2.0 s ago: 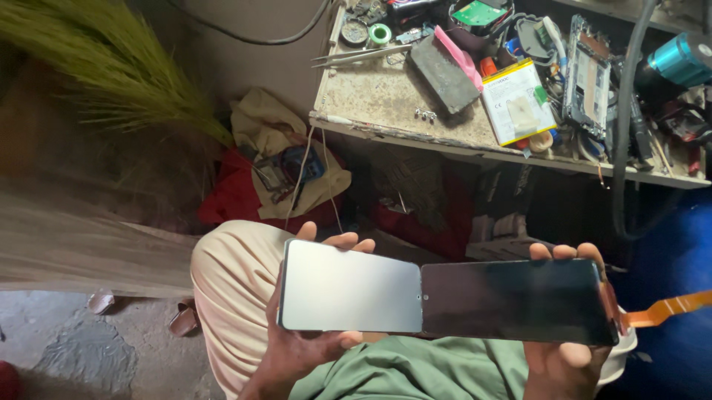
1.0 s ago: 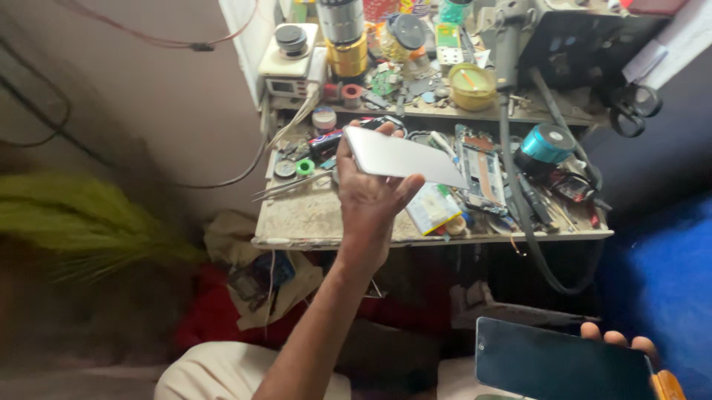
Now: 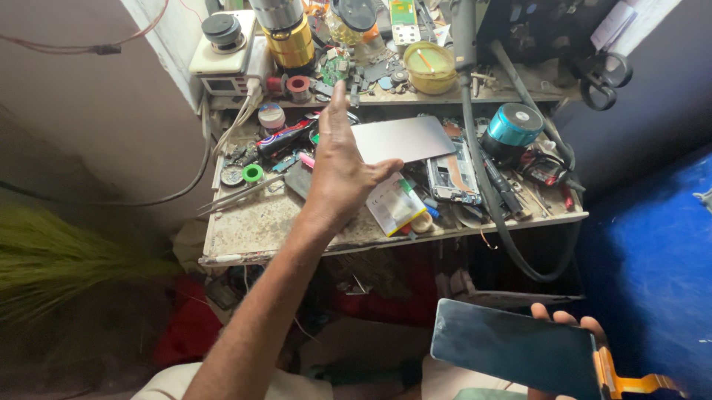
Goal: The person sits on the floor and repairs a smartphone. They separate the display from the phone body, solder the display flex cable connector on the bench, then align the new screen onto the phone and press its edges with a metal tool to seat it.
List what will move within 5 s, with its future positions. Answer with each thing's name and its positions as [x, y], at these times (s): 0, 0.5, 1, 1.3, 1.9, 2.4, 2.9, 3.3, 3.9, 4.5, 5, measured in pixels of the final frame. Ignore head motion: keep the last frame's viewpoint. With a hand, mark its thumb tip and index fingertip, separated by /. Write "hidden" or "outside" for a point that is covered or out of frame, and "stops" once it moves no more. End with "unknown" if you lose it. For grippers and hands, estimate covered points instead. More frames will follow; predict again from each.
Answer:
black phone screen with orange flex cable: [516, 349] [495, 339] [380, 361] [340, 380] outside outside outside outside [306, 392] outside outside
metal tweezers: [240, 194] [240, 194] [240, 194] [240, 194] [240, 194] [240, 194] [240, 194] [240, 194] [232, 200] [265, 161] [436, 385]
left hand: [401, 163]/[336, 79] [359, 219]/[316, 172] outside/[348, 304] [260, 389]/[318, 319] outside/[363, 399] outside/[363, 395] outside outside/[357, 393] [261, 378]/[335, 367] [256, 387]/[330, 370] outside/[351, 384]
right hand: [601, 369]/[585, 321] [535, 381]/[565, 324] outside/[449, 331] [420, 396]/[416, 353] [403, 381]/[391, 358] [386, 380]/[373, 376] [377, 381]/[365, 378] [376, 374]/[367, 364] [253, 205]/[236, 190] [250, 185]/[248, 176] outside/[423, 375]

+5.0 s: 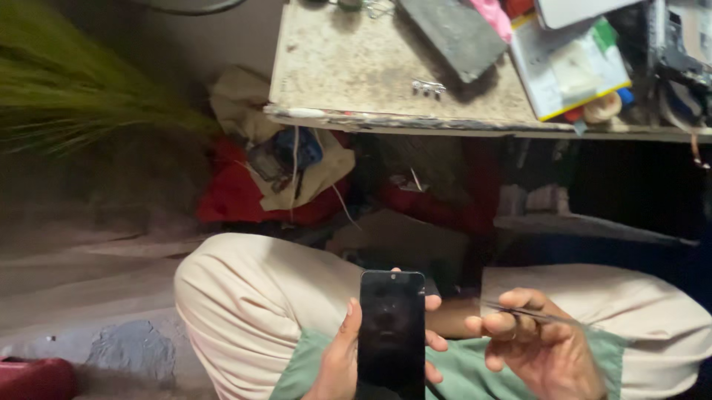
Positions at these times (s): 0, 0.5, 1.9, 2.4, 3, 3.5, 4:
black phone screen with orange flex cable: [392, 337] [411, 347] stops
metal tweezers: [534, 314] [493, 298] [478, 310] stops
left hand: [346, 295]/[417, 287] [369, 307]/[431, 291] [366, 315]/[438, 318] [368, 316]/[439, 315] [367, 313]/[437, 316] [368, 312]/[432, 312] [369, 314]/[428, 307]
right hand: [562, 341]/[512, 298] [490, 301]/[481, 292] [462, 306]/[463, 303] stops

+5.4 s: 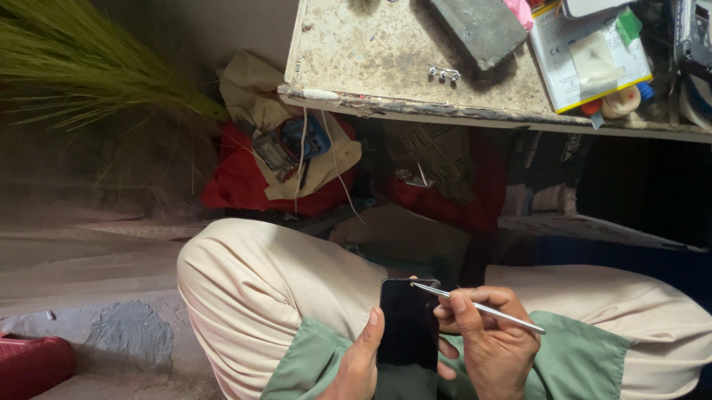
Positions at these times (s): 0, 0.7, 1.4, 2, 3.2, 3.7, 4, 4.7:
left hand: [370, 305]/[429, 297] [371, 295]/[426, 284] [372, 302]/[410, 273] stops

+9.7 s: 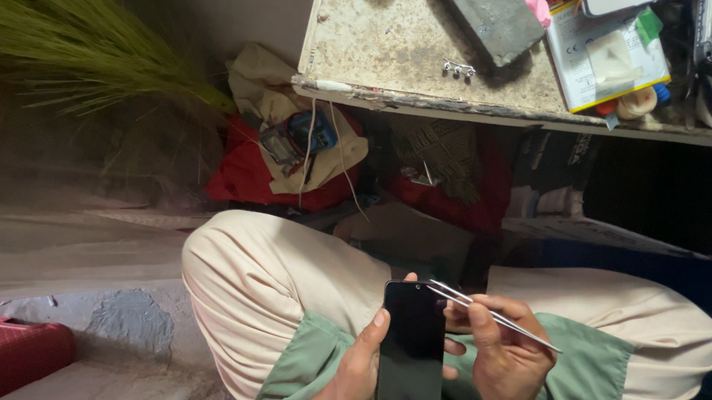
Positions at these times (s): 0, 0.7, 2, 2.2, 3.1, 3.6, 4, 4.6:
metal tweezers: [493, 316] [473, 292] [516, 297] [507, 296] [487, 317] stops
left hand: [378, 309]/[413, 275] [383, 316]/[411, 283] [404, 310]/[414, 275] [403, 306]/[403, 266] [410, 307]/[409, 286] stops
right hand: [480, 312]/[479, 301] [446, 296]/[447, 283] [540, 281]/[491, 286] [516, 292]/[488, 290] [450, 314]/[460, 299] stops

